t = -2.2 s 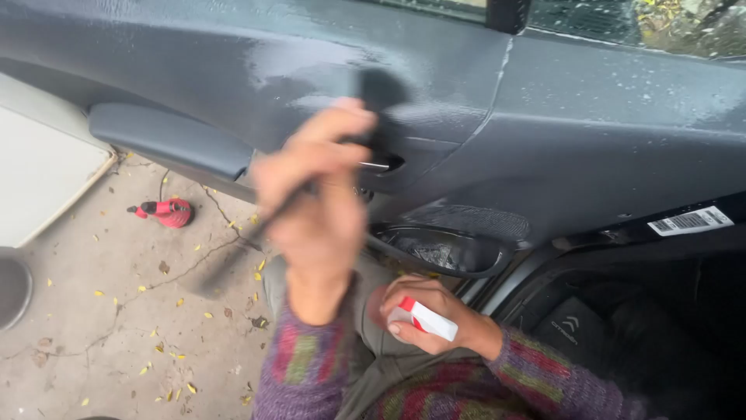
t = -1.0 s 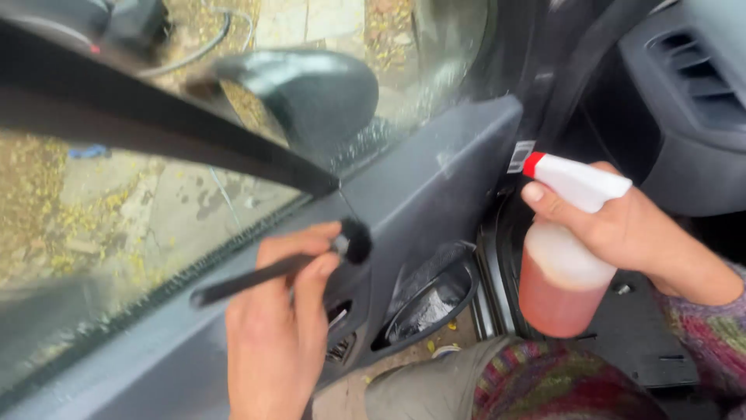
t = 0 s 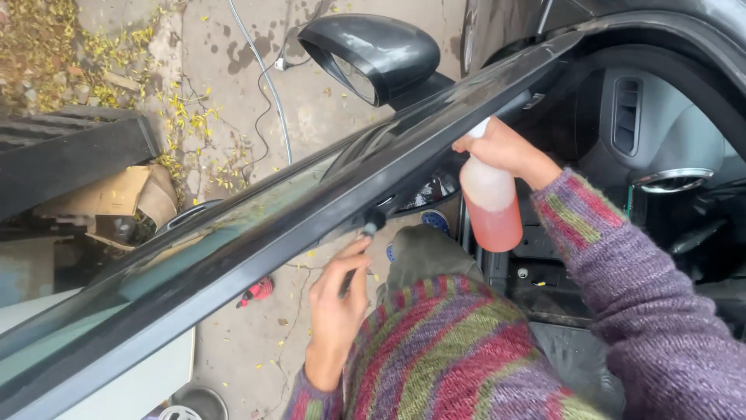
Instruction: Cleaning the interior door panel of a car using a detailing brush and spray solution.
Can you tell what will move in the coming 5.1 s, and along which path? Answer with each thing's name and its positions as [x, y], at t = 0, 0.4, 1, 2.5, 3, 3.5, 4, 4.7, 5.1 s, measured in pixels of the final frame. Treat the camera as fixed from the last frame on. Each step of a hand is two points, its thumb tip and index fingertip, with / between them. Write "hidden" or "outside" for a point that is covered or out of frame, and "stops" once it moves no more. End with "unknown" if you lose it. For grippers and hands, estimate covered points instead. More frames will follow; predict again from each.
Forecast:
black detailing brush: [359, 251] hidden hidden hidden [457, 112] [475, 115] [495, 120] hidden hidden
spray bottle of orange liquid: [490, 190] [479, 215] [502, 192] [532, 187] [524, 187] [529, 184] [524, 190] [542, 187] [545, 207]
left hand: [362, 261]/[361, 259] [395, 181]/[400, 166] [401, 179]/[397, 157] [405, 139]/[412, 130] [456, 107]/[462, 105] [434, 117]/[442, 112] [480, 125]/[493, 114] [432, 165]/[443, 156] [432, 186]/[435, 171]
right hand: [456, 140]/[450, 135] [465, 191]/[462, 183] [500, 181]/[497, 174] [525, 181]/[524, 176] [515, 183]/[515, 178] [518, 180]/[518, 176] [514, 186]/[513, 181] [547, 172]/[543, 166] [540, 180]/[532, 181]

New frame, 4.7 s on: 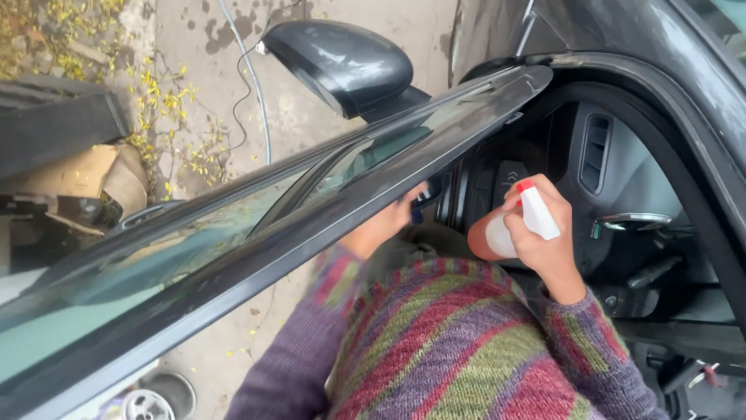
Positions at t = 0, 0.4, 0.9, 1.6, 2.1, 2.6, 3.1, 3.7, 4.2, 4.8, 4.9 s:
black detailing brush: hidden hidden [266, 366] outside outside outside hidden hidden hidden hidden hidden
spray bottle of orange liquid: [509, 229] [511, 246] [455, 308] [380, 323] [320, 328] [277, 359] [300, 384] [410, 389] [416, 392] [452, 361] [460, 364]
left hand: [403, 190]/[415, 182] [401, 211]/[406, 195] [286, 343]/[288, 342] outside outside outside [189, 345]/[186, 336] [223, 298]/[219, 290] [283, 291]/[281, 282] [346, 271]/[346, 262] [351, 265]/[350, 256]
right hand: [516, 213]/[513, 207] [509, 220]/[501, 217] [441, 274]/[443, 277] [327, 281]/[343, 287] [261, 296]/[270, 298] [207, 336]/[223, 339] [251, 370]/[262, 368] [409, 379]/[398, 380] [420, 384]/[407, 385] [458, 356]/[448, 351] [467, 358]/[457, 353]

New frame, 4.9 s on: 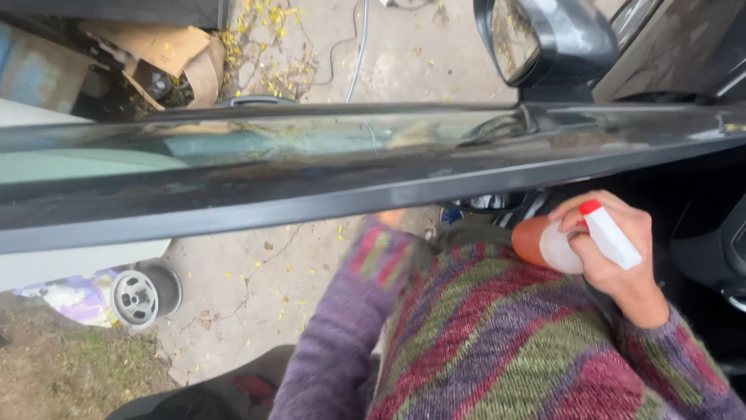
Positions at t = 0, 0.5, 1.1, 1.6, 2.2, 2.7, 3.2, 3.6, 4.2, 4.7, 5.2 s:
black detailing brush: hidden hidden hidden hidden hidden [513, 171] [485, 211] [371, 204] [321, 230] [319, 238] [317, 242]
spray bottle of orange liquid: [565, 243] [573, 256] [570, 232] [576, 242] [586, 249] [589, 235] [557, 239] [520, 251] [429, 275] [377, 265] [382, 264]
left hand: [415, 196]/[416, 188] [426, 189]/[429, 182] [427, 176]/[433, 169] [410, 168]/[418, 163] [491, 173]/[489, 166] [493, 175]/[517, 162] [487, 243]/[493, 234] [372, 210]/[375, 220] [323, 227]/[331, 238] [325, 238]/[324, 245] [321, 241]/[323, 244]
right hand: [577, 236]/[568, 228] [584, 248]/[575, 239] [577, 232]/[568, 222] [591, 233]/[581, 222] [597, 236]/[589, 225] [596, 234]/[585, 222] [561, 227]/[553, 220] [534, 235]/[526, 231] [417, 240]/[427, 237] [354, 227]/[368, 237] [362, 227]/[375, 236]

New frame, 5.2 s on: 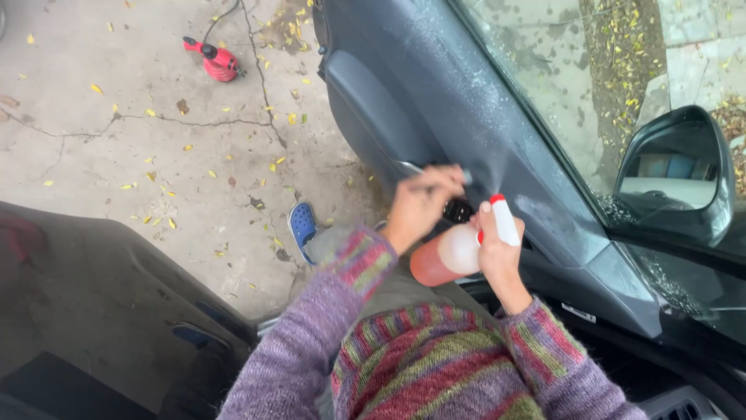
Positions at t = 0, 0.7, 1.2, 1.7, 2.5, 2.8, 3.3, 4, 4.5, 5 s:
black detailing brush: [445, 183] [435, 137] [463, 64] [404, 80] [360, 136] [333, 112] [371, 102] [344, 77] [327, 62] [355, 47]
spray bottle of orange liquid: [460, 249] [530, 301] [525, 304] [521, 310] [500, 295] [496, 291] [475, 266] [463, 254] [430, 244] [402, 240]
left hand: [449, 184]/[452, 190] [437, 137]/[444, 142] [466, 58]/[463, 52] [410, 89]/[413, 81] [371, 137]/[365, 136] [342, 111]/[334, 110] [383, 119]/[382, 108] [400, 34]/[410, 18] [331, 60]/[325, 64] [359, 53]/[352, 50]
right hand: [484, 207]/[475, 222] [557, 298]/[552, 293] [552, 297]/[546, 290] [551, 306]/[550, 305] [526, 287]/[531, 292] [519, 301]/[529, 295] [505, 266]/[501, 264] [492, 252]/[489, 243] [458, 240]/[457, 234] [424, 236]/[425, 234]

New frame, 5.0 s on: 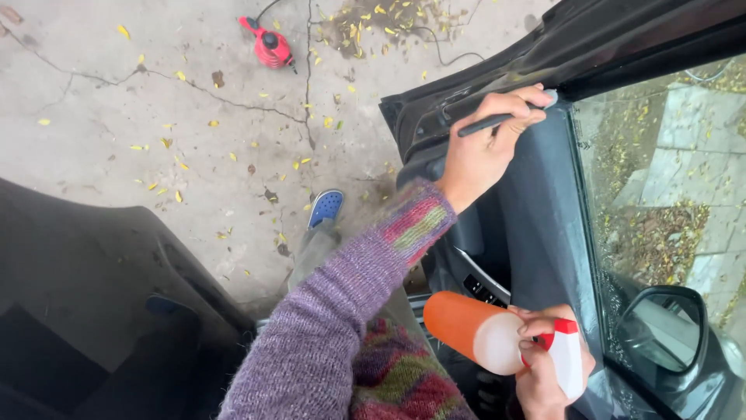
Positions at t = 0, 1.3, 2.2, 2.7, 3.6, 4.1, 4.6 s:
black detailing brush: [509, 114] [194, 74] [256, 19] [341, 53] hidden hidden hidden
spray bottle of orange liquid: [495, 338] [358, 105] [343, 140] [352, 155] [386, 202] [421, 251] [451, 253]
left hand: [510, 121]/[506, 117] [207, 79]/[206, 76] [268, 32]/[263, 29] [346, 56]/[351, 53] outside unknown
right hand: [525, 347]/[525, 343] [398, 109]/[391, 115] [366, 150]/[362, 152] [366, 162]/[363, 165] [394, 207]/[389, 202] [436, 260]/[430, 254] [473, 262]/[468, 256]

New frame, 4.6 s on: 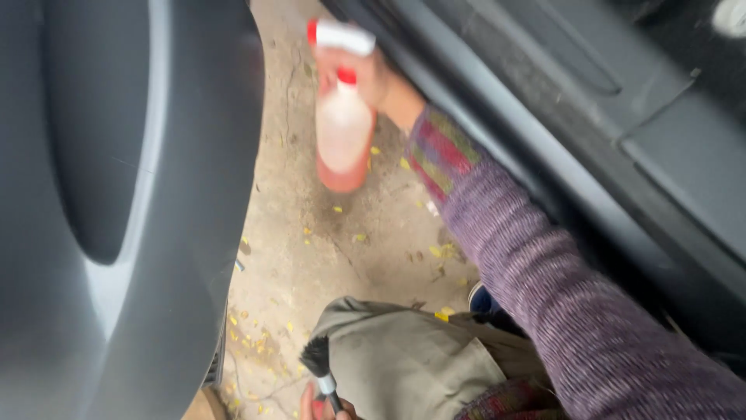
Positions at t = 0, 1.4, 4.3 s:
black detailing brush: hidden [255, 200] [276, 225]
spray bottle of orange liquid: [344, 120] [271, 72] [488, 64]
right hand: [324, 56]/[325, 74] [494, 23]/[488, 27] [511, 22]/[500, 31]

